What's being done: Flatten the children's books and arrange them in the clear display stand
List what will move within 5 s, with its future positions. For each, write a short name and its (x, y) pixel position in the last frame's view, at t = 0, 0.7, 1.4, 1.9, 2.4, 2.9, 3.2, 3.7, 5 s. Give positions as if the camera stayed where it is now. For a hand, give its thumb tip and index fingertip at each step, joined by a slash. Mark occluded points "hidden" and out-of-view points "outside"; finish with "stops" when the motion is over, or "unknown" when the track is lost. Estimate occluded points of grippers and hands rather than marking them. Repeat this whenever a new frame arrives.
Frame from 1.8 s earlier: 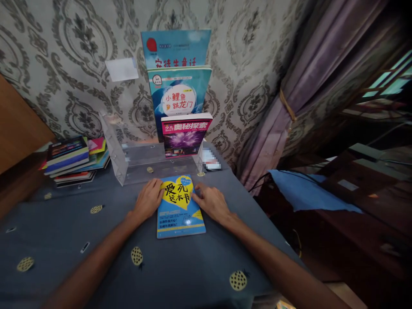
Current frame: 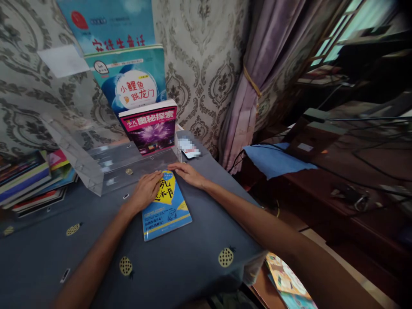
blue book with yellow heart: (164, 203) (163, 203) (163, 203) (163, 200) (163, 200) (164, 200) (164, 200) (165, 200) (136, 217)
left hand: (159, 183)/(165, 176) (169, 187)/(177, 180) (173, 198)/(181, 193) (180, 212)/(183, 201) (183, 227)/(185, 214) (182, 225)/(184, 215) (180, 223)/(184, 215) (183, 225)/(184, 216) (164, 202)/(162, 200)
right hand: (174, 170)/(166, 167) (175, 175)/(164, 171) (174, 177)/(163, 175) (174, 186)/(164, 180) (184, 216)/(172, 198) (184, 215)/(173, 199) (184, 212)/(174, 200) (183, 219)/(173, 201) (176, 184)/(169, 179)

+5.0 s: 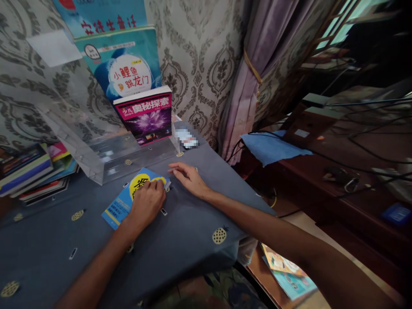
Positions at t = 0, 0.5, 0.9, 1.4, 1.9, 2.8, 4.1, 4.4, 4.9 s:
blue book with yellow heart: (136, 203) (135, 201) (140, 205) (160, 189) stops
left hand: (163, 189)/(161, 187) (162, 190)/(158, 188) (132, 193)/(131, 189) (144, 186)/(142, 182) (142, 177)/(144, 171) (141, 179)/(143, 171) (181, 202)/(182, 184) (158, 196)/(163, 185) (140, 186)/(136, 175)
right hand: (173, 171)/(167, 166) (170, 180)/(162, 176) (169, 186)/(160, 184) (165, 169)/(159, 166) (164, 168)/(159, 163) (168, 205)/(163, 179) (176, 173)/(170, 164) (166, 189)/(164, 173) (160, 194)/(161, 176)

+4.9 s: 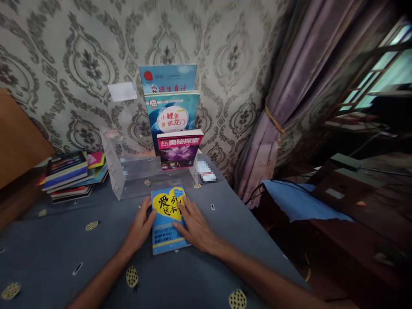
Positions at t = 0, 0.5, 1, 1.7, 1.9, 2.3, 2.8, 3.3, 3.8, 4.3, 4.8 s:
blue book with yellow heart: (172, 218) (173, 219) (175, 214) (176, 204) (178, 197) (180, 141) (181, 138) (178, 144) (178, 149) stops
left hand: (156, 210)/(152, 197) (156, 208)/(153, 204) (165, 210)/(166, 198) (165, 213)/(168, 200) (166, 204)/(169, 195) (164, 150)/(166, 136) (164, 146)/(166, 130) (163, 150)/(162, 144) (164, 153)/(160, 148) (161, 151)/(162, 151) (160, 150)/(161, 149)
right hand: (173, 224)/(176, 204) (174, 225)/(178, 203) (190, 204)/(193, 186) (195, 205)/(192, 194) (196, 197)/(193, 194) (196, 145)/(195, 142) (194, 141)/(195, 138) (192, 146)/(192, 144) (195, 152)/(194, 141) (196, 153)/(191, 149) (195, 154)/(190, 150)

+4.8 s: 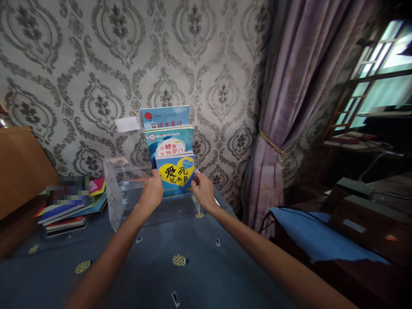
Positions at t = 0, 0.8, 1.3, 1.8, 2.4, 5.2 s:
left hand: (159, 178)/(160, 177) (161, 180)/(162, 177) (159, 178)/(161, 175) (159, 181)/(160, 175) (156, 187)/(161, 179) unknown

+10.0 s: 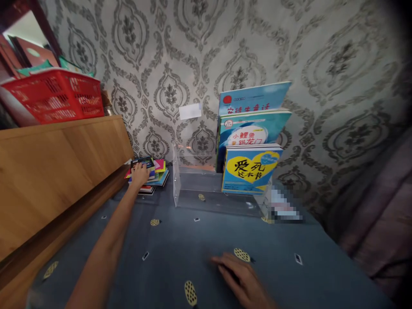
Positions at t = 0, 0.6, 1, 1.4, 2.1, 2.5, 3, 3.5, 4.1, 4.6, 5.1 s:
black book with colorful pictures: (142, 164) (142, 167) (142, 169) (144, 185) (158, 224) (161, 250) (196, 273) (263, 280) (261, 279) (263, 277) (263, 275)
left hand: (149, 170)/(146, 165) (147, 173)/(144, 169) (140, 180)/(144, 175) (142, 204)/(148, 196) (153, 208)/(153, 200) (158, 224)/(159, 212) (191, 237)/(193, 221) (235, 242)/(240, 226) (227, 232)/(226, 220) (239, 241)/(240, 238) (235, 240)/(239, 234)
right hand: (220, 269)/(211, 260) (221, 274)/(212, 263) (219, 271)/(210, 264) (218, 267)/(208, 268) (218, 270)/(207, 268) (220, 271)/(208, 268) (234, 253)/(223, 243) (239, 240)/(230, 230) (249, 242)/(240, 227) (259, 242)/(248, 228) (267, 240)/(253, 227)

